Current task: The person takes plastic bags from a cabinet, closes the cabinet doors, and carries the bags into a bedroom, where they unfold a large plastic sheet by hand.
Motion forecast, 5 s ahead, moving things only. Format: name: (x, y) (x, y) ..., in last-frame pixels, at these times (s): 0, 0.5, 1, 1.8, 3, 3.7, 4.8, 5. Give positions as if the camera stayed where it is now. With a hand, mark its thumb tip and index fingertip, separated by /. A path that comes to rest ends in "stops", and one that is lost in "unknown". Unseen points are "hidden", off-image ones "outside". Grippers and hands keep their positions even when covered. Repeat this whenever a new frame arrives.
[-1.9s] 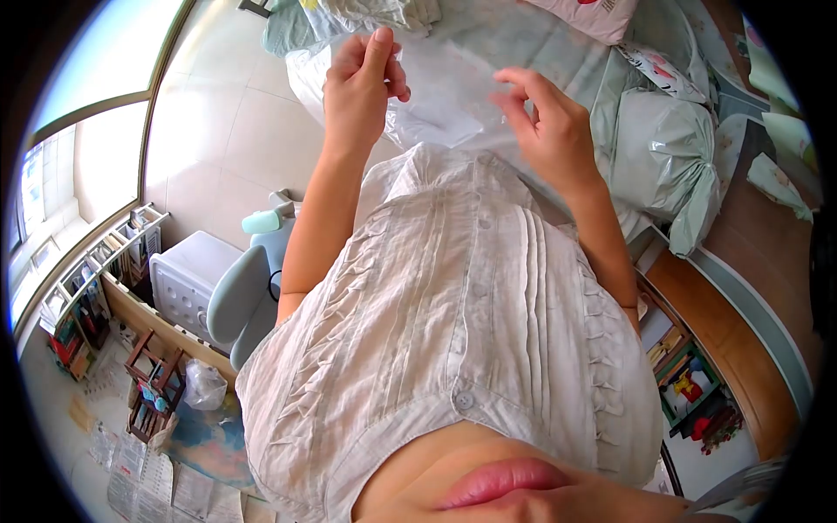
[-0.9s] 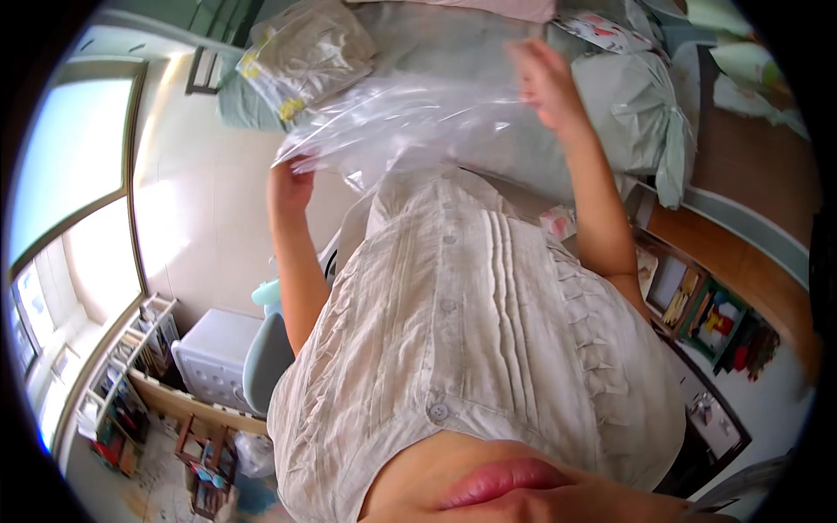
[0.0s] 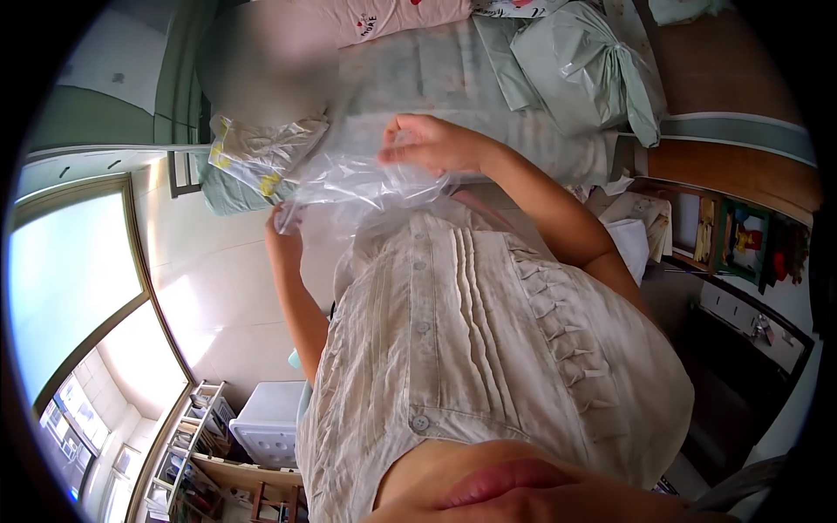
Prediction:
large clear plastic bag: (366, 190) (364, 189) (370, 198) (405, 176) (382, 170) (406, 137) (350, 186) (378, 169)
left hand: (293, 218)/(287, 202) (290, 226)/(306, 213) (288, 208)/(283, 200) (323, 202)/(307, 191) (250, 193)/(256, 183) (227, 203)/(220, 196) (288, 164)/(286, 148) (288, 183)/(285, 164)
right hand: (388, 155)/(388, 146) (402, 131)/(398, 134) (418, 185)/(401, 158) (490, 86)/(446, 111) (490, 140)/(491, 131) (572, 9)/outside (410, 200)/(392, 168) (458, 110)/(456, 102)

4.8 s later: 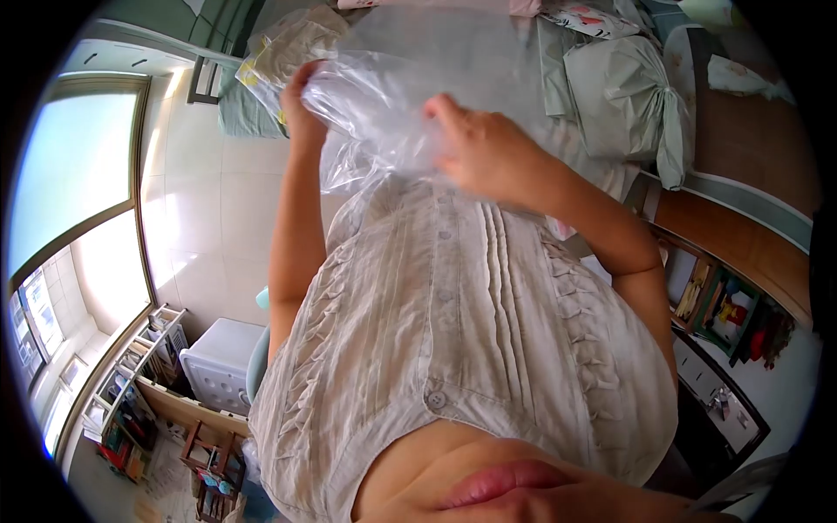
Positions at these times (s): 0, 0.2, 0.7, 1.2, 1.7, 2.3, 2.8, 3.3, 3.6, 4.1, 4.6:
large clear plastic bag: (390, 115) (419, 112) (451, 94) (417, 103) (414, 114) (420, 109) (452, 104) (481, 90) (435, 86) (456, 127) (412, 73)
left hand: (330, 79)/(332, 64) (325, 94)/(331, 72) (353, 150)/(362, 148) (287, 102)/(276, 102) (306, 92)/(315, 75) (272, 89)/(270, 93) (433, 178)/(435, 161) (337, 37)/(331, 47) (273, 35)/(254, 53) (363, 109)/(351, 114) (344, 71)/(314, 68)
right hand: (450, 144)/(444, 107) (511, 85)/(511, 78) (578, 76)/(564, 68) (522, 57)/(489, 82) (515, 87)/(514, 74) (560, 55)/(534, 57) outside (649, 31)/(594, 4) (624, 93)/(583, 45) (582, 99)/(565, 87) (553, 21)/(546, 22)

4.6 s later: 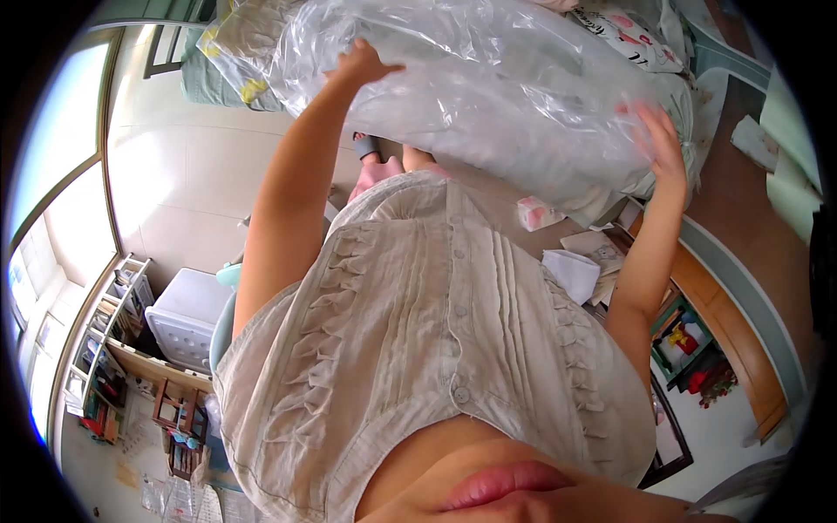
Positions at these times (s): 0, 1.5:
large clear plastic bag: (477, 89) (401, 79)
left hand: (395, 54)/(358, 40) (341, 89)/(339, 63)
right hand: (635, 105)/(625, 97) (466, 87)/(469, 60)

